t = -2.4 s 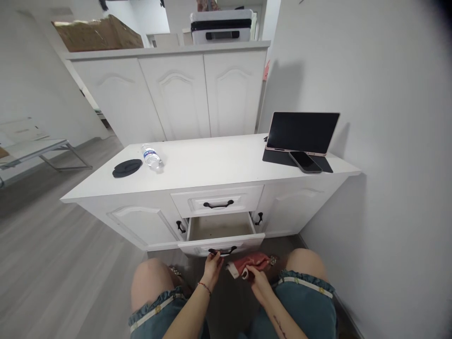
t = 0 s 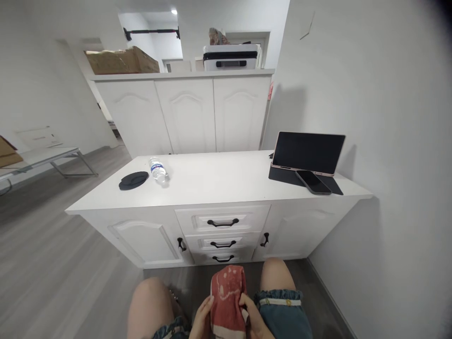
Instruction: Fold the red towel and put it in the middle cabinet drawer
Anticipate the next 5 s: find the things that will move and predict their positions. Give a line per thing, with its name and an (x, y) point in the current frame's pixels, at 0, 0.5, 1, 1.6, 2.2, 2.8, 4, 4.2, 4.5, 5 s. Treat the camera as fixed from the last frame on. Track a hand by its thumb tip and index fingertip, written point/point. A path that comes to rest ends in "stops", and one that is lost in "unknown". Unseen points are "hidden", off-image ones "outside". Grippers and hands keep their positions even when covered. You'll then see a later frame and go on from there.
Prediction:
red patterned towel: (228, 300) (230, 304) (242, 301) (240, 301) (241, 302) (263, 288) (229, 224) (203, 236) (207, 256) (199, 252)
white drawer with black handle: (223, 220) (223, 220) (223, 220) (223, 220) (223, 221) (224, 230) (229, 275) (229, 282) (230, 289) (229, 288)
right hand: (238, 301)/(240, 304) (236, 308)/(231, 299) (250, 292)/(246, 291) (244, 293)/(243, 292) (246, 294)/(243, 293) (274, 282)/(269, 280) (230, 216)/(228, 217) (216, 240)/(210, 242) (219, 274)/(213, 276) (210, 268)/(199, 266)

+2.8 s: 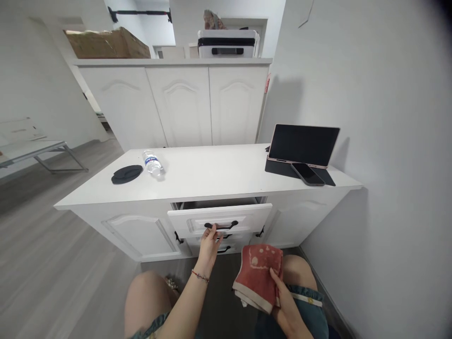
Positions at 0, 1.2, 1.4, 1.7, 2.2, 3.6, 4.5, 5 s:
red patterned towel: (258, 275) (227, 215) (201, 228) (204, 247) (196, 244) (226, 209) (233, 240) (217, 243)
white drawer with black handle: (221, 222) (227, 265) (227, 271) (228, 277) stops
left hand: (216, 225)/(213, 230) (219, 269)/(217, 271) (220, 277)/(217, 280) (221, 284)/(217, 283) (219, 284)/(219, 285) stops
right hand: (269, 269)/(265, 267) (228, 207)/(225, 209) (213, 231)/(207, 233) (217, 264)/(211, 266) (208, 259)/(197, 257) (234, 218)/(222, 212) (237, 256)/(235, 254) unknown

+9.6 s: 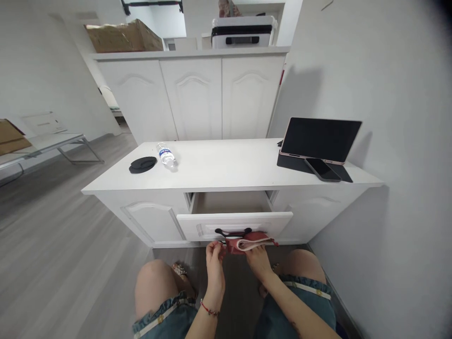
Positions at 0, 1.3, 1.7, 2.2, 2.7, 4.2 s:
red patterned towel: (249, 242) (218, 228) (247, 227) (278, 226) (268, 235) (236, 276)
white drawer with black handle: (234, 227) (233, 227) (233, 228) (233, 228) (233, 223) (230, 204)
left hand: (220, 244)/(217, 244) (234, 231)/(233, 225) (230, 236)/(228, 232) (228, 233)/(227, 234) (229, 229)/(226, 232) (227, 206)/(223, 211)
right hand: (249, 250)/(239, 245) (215, 243)/(208, 235) (248, 238)/(237, 228) (271, 237)/(270, 226) (262, 243)/(261, 233) (237, 272)/(232, 263)

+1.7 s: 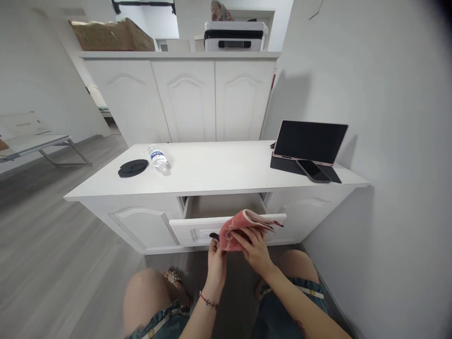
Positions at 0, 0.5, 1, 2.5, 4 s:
red patterned towel: (242, 231) (273, 229) (263, 237) (232, 281) (238, 291)
white drawer with black handle: (227, 232) (228, 231) (228, 227) (225, 207) (224, 208)
left hand: (225, 240)/(223, 236) (223, 237)/(221, 239) (223, 234)/(221, 236) (222, 209)/(218, 215) (219, 234)/(217, 234)
right hand: (243, 242)/(232, 232) (266, 240)/(265, 228) (257, 246)/(256, 236) (232, 277)/(227, 267) (239, 290)/(235, 276)

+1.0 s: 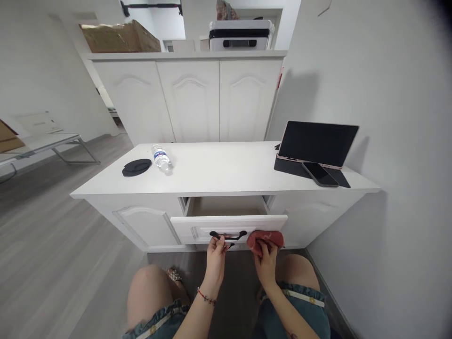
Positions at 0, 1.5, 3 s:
red patterned towel: (265, 241) (232, 284) (238, 295)
white drawer with black handle: (228, 230) (226, 209) (226, 209)
left hand: (223, 236)/(221, 239) (223, 211)/(218, 216) (220, 236)/(218, 235)
right hand: (259, 250)/(257, 240) (232, 280)/(227, 270) (239, 294)/(235, 279)

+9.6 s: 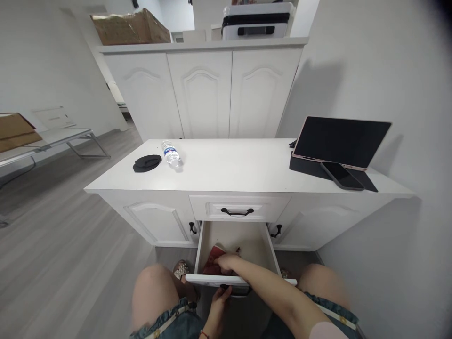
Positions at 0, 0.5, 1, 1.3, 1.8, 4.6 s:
red patterned towel: (215, 260) (211, 257) (211, 247) (211, 240) (235, 242) hidden
white drawer with black handle: (238, 283) (238, 268) (237, 255) (237, 248) (236, 251) (236, 258)
right hand: (226, 274)/(214, 269) (218, 263)/(212, 257) (213, 258)/(204, 252) (209, 257)/(205, 254) (232, 261)/(226, 253) unknown

